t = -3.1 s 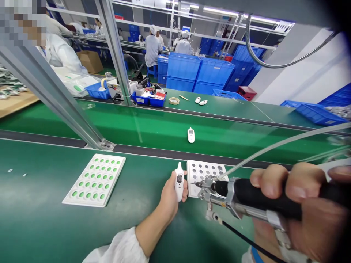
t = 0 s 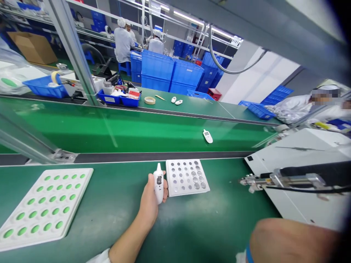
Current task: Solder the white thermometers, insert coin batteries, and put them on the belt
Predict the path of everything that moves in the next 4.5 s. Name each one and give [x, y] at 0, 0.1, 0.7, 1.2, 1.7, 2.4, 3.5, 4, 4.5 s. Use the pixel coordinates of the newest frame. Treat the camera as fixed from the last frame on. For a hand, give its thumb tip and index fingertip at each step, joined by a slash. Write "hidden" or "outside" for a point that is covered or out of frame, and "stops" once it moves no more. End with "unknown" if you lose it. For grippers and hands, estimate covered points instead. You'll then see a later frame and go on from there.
black handheld soldering tool with feed tube: [291, 180] [291, 180] [291, 180] [291, 180] [291, 180] [291, 180] [291, 180] [277, 186] [265, 191]
white thermometer: [159, 184] [160, 184] [162, 188] [159, 190] [161, 190] [168, 191] [151, 129] [170, 138] [170, 138]
white thermometer: hidden hidden hidden [24, 127] [24, 127] [24, 127] [24, 127] [106, 122] [163, 194]
silver coin battery: hidden hidden [197, 175] [165, 185] [164, 187] [169, 193] hidden hidden hidden
left hand: [152, 172]/[166, 173] [153, 172]/[167, 173] [157, 175]/[171, 176] [157, 176]/[170, 189] [159, 178]/[172, 184] [161, 185]/[174, 175] [147, 136]/[144, 128] [100, 129]/[92, 128] [155, 168]/[153, 165]

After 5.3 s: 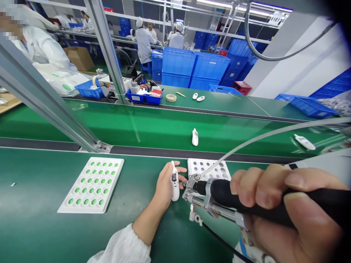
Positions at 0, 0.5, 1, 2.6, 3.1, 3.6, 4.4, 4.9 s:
black handheld soldering tool with feed tube: [230, 194] [221, 188] [233, 201] outside stops
white thermometer: [174, 182] [176, 181] [179, 181] [183, 183] [188, 188] [185, 188] [181, 188] [181, 189]
silver coin battery: hidden hidden hidden hidden [223, 183] [220, 183] [184, 183] [184, 184]
left hand: [175, 161]/[178, 163] [174, 162]/[176, 163] [168, 160]/[178, 163] [175, 164]/[178, 161] [181, 165]/[185, 162] [181, 165]/[187, 165] [179, 166]/[188, 168] [180, 167]/[191, 171]
right hand: [294, 193]/[295, 191] [251, 173]/[271, 181] [324, 219]/[334, 212] [235, 190]/[232, 185] [225, 187]/[223, 185] [222, 185]/[221, 183] [189, 187]/[183, 186] [190, 188]/[185, 187]

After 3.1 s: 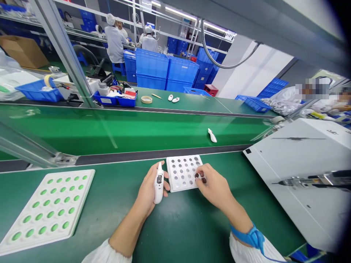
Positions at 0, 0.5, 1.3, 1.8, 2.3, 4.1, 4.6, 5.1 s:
white thermometer: [159, 183] [157, 184] [153, 185] [154, 185] [154, 184] [174, 139] stops
white thermometer: hidden hidden hidden [31, 132] [31, 132] [90, 121] [152, 184] [144, 179]
silver coin battery: [198, 175] [196, 175] [162, 182] [163, 183] [163, 186] hidden hidden hidden
left hand: [158, 165]/[163, 162] [159, 165]/[165, 164] [157, 166]/[167, 167] [157, 167]/[169, 169] [156, 175]/[171, 167] [97, 128]/[100, 124] [149, 160]/[151, 160] [154, 162]/[156, 157]
right hand: [200, 179]/[198, 177] [198, 176]/[197, 175] [167, 185]/[161, 185] [168, 186]/[163, 186] [163, 189]/[168, 176] unknown

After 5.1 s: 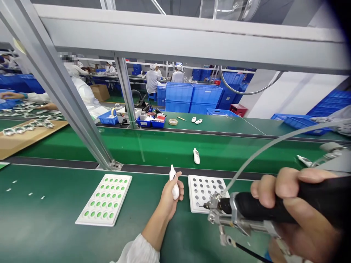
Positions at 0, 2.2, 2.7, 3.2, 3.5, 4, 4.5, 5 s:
black handheld soldering tool with feed tube: hidden [209, 184] [272, 202] outside stops
white thermometer: [174, 183] [178, 182] [184, 182] [186, 184] [188, 187] [186, 188] stops
silver coin battery: hidden hidden [220, 205] [220, 205] [221, 206] [191, 190] stops
left hand: [178, 176]/[180, 173] [171, 176]/[183, 177] [181, 177]/[186, 177] [182, 177]/[187, 177] [184, 179]/[191, 180] [183, 178]/[194, 186] [185, 179]/[195, 183] [185, 181]/[196, 185]

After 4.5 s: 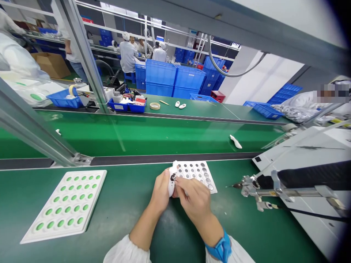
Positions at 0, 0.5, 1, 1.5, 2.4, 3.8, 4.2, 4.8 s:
black handheld soldering tool with feed tube: [296, 181] [296, 181] [296, 181] [296, 181] [296, 181] hidden hidden [206, 178]
white thermometer: [172, 180] [173, 181] [177, 184] [182, 185] [166, 179] [174, 139] stops
white thermometer: [58, 132] [58, 132] [58, 132] [58, 132] [58, 132] [136, 133] [175, 188] [145, 172]
silver coin battery: [175, 178] [175, 178] [178, 182] [180, 185] hidden hidden hidden hidden
left hand: [169, 167]/[180, 169] [169, 169]/[181, 171] [170, 173]/[185, 170] [175, 175]/[183, 168] [161, 167]/[175, 165] [135, 139]/[133, 139] [159, 167]/[161, 166] [156, 164]/[165, 165]
right hand: [181, 184]/[176, 183] [181, 183]/[176, 184] [179, 185]/[185, 173] [179, 184]/[183, 173] [202, 168]/[208, 161] unknown

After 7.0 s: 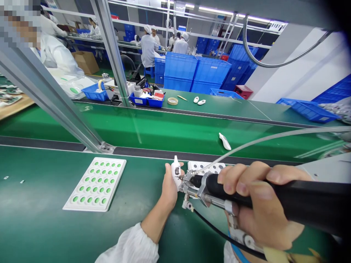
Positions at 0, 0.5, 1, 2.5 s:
black handheld soldering tool with feed tube: [222, 186] [341, 213] outside outside
white thermometer: [177, 173] [176, 171] [188, 175] [185, 179]
left hand: [168, 162]/[182, 164] [171, 160]/[181, 162] [199, 181]/[193, 169] [187, 180]/[191, 170]

